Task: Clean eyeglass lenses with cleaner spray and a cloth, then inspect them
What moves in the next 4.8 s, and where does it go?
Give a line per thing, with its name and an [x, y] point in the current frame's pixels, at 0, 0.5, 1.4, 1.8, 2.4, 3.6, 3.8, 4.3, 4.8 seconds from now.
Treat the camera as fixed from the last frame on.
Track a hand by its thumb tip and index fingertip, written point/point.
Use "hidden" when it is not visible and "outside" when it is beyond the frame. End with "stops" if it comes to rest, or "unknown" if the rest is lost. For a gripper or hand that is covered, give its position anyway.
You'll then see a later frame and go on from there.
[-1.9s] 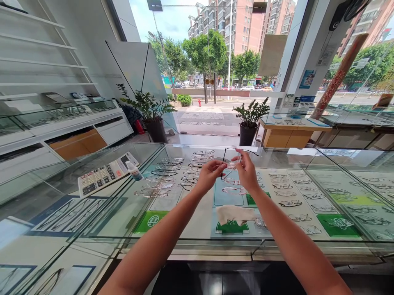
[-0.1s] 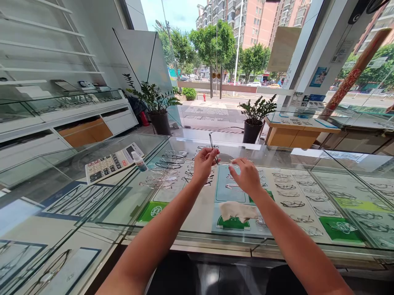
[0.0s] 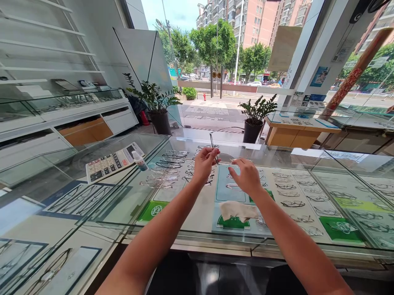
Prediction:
thin dark-framed round eyeglasses: [227, 161] [232, 160] [238, 163] [238, 159] [243, 155] [234, 160] [231, 163] [235, 161] [238, 158]
small lens cleaner spray bottle: [140, 161] [140, 161] hidden hidden [202, 156] [213, 159] stops
left hand: [219, 150]/[216, 154] [231, 161]/[227, 165] [148, 148]/[128, 156] unknown
right hand: [230, 167]/[230, 164] [226, 168]/[225, 160] [235, 165]/[233, 161] [235, 164]/[234, 161] [242, 158]/[240, 153] [234, 162]/[228, 169] [231, 165]/[224, 171] [235, 162]/[227, 167] [238, 158]/[231, 164]

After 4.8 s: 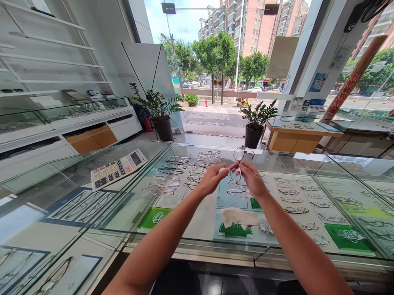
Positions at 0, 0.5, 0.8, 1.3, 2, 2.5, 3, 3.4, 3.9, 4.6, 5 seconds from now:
thin dark-framed round eyeglasses: [239, 164] [241, 163] [241, 163] [241, 165] [241, 165] [245, 160] [250, 157] [249, 157] [251, 157] [247, 161] [244, 162]
small lens cleaner spray bottle: [215, 166] [211, 165] [198, 160] [152, 151] [146, 162] [149, 164] [152, 168] stops
beige cleaning cloth: [240, 218] [240, 218] [240, 218] [240, 218] [240, 218] [240, 218] [244, 219] [231, 203] [223, 196] [226, 172] [230, 167]
left hand: [228, 166]/[224, 177] [206, 148]/[216, 166] [197, 143]/[204, 159] [160, 152]/[157, 151] [157, 165]/[154, 159] [160, 152]/[141, 145] [229, 215]/[230, 214] [218, 195]/[223, 198] [228, 196]/[224, 196] [225, 162]/[221, 166] [228, 163]/[228, 164]
right hand: [239, 164]/[232, 169] [242, 162]/[234, 167] [242, 163]/[234, 168] [242, 164]/[235, 167] [242, 165]/[235, 167] [247, 160]/[240, 163] [250, 157]/[243, 160] [249, 158]/[243, 161] [251, 157]/[245, 160] [249, 160]/[242, 164] [246, 163]/[241, 168]

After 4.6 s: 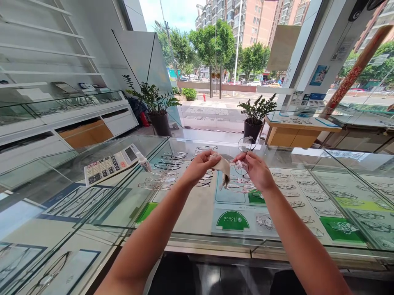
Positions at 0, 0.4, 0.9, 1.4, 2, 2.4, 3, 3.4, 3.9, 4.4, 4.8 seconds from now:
thin dark-framed round eyeglasses: [244, 156] [241, 157] [250, 153] [246, 155] [244, 156] [232, 166] [230, 166] [231, 166] [231, 167] [230, 167] [232, 165]
beige cleaning cloth: [223, 167] [226, 162] [231, 174] [228, 179] [222, 168] [220, 157] [223, 159] [223, 158] [224, 161] [228, 162] [233, 157]
left hand: [221, 157]/[217, 161] [224, 158]/[225, 159] [222, 167]/[227, 168] [232, 167]/[228, 171] [220, 155]/[214, 161] [220, 156]/[212, 160] [222, 157]/[220, 158] [225, 159]/[219, 154] [226, 161]/[222, 160] [228, 164]/[228, 165] [236, 161]/[232, 159]
right hand: [246, 155]/[239, 159] [243, 159]/[237, 164] [255, 153]/[248, 157] [249, 156]/[242, 160] [247, 157]/[240, 162] [231, 165]/[224, 171] [227, 168]/[221, 176] [228, 167]/[222, 175] [228, 170]/[224, 180] [230, 170]/[226, 180] [234, 165]/[233, 174]

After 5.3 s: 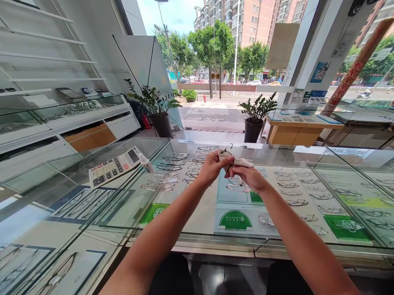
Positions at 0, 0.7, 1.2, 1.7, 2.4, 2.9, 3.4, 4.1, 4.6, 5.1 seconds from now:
thin dark-framed round eyeglasses: [231, 165] [232, 166] [230, 166] [233, 166] [229, 169] [231, 167] [238, 158] stops
beige cleaning cloth: [232, 159] [230, 159] [229, 160] [229, 160] [228, 160] [229, 162] [227, 158] [235, 170] [236, 172] [235, 173]
left hand: [233, 158]/[231, 163] [230, 164]/[231, 160] [233, 159]/[229, 162] [229, 160]/[230, 160] [228, 153]/[227, 162] [232, 164]/[230, 162] [222, 149]/[228, 157] [235, 161]/[241, 168] [237, 165]/[237, 172] [239, 174]/[236, 174]
right hand: [232, 167]/[232, 176] [237, 165]/[236, 173] [230, 168]/[229, 178] [235, 165]/[233, 170] [229, 170]/[228, 175] [232, 167]/[231, 172] [240, 161]/[237, 166] [242, 157]/[237, 158] stops

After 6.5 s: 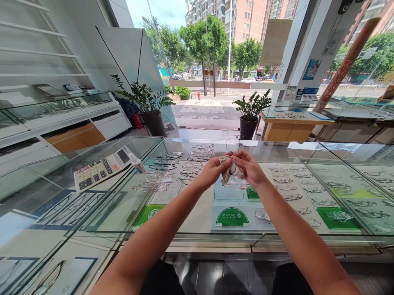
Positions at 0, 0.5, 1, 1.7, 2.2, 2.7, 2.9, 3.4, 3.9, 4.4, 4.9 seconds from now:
thin dark-framed round eyeglasses: [233, 155] [233, 155] [232, 154] [232, 154] [232, 154] [234, 154] [234, 153] [232, 154] [242, 148] [267, 138] [251, 143]
beige cleaning cloth: [229, 169] [231, 169] [230, 169] [229, 168] [230, 169] [234, 169] [234, 168] [229, 168] [227, 150] [246, 172] [248, 218]
left hand: [232, 160]/[231, 168] [236, 169]/[233, 169] [237, 172]/[235, 167] [237, 165]/[234, 164] [231, 157]/[228, 168] [233, 164]/[233, 170] [236, 169]/[235, 168] [230, 157]/[227, 169] [232, 162]/[237, 155] [243, 172]/[243, 180] [251, 208]/[253, 206]
right hand: [234, 157]/[237, 158] [235, 156]/[236, 157] [235, 155]/[236, 156] [234, 157]/[235, 157] [233, 157]/[234, 157] [237, 154]/[238, 155] [237, 154]/[239, 155] [232, 157]/[234, 158] [241, 149]/[243, 151] [261, 140]/[262, 144] [251, 144]/[250, 145]

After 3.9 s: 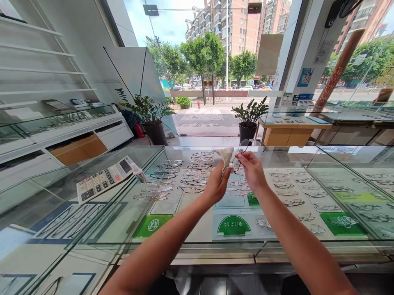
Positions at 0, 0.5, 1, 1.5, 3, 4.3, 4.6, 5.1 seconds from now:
thin dark-framed round eyeglasses: [241, 154] [264, 144] [249, 149] [234, 158] [227, 117] [231, 116] stops
beige cleaning cloth: [225, 157] [244, 178] [249, 225] [243, 223] stops
left hand: [231, 169]/[236, 162] [242, 178]/[243, 186] [251, 214]/[254, 213] [226, 165]/[221, 155] [223, 122]/[203, 114] [225, 125]/[209, 112] stops
right hand: [240, 155]/[241, 157] [258, 146]/[260, 150] [249, 150]/[248, 152] [239, 159]/[237, 160] [254, 120]/[250, 114] [244, 123]/[256, 104] [244, 125]/[258, 107] [244, 127]/[253, 114]

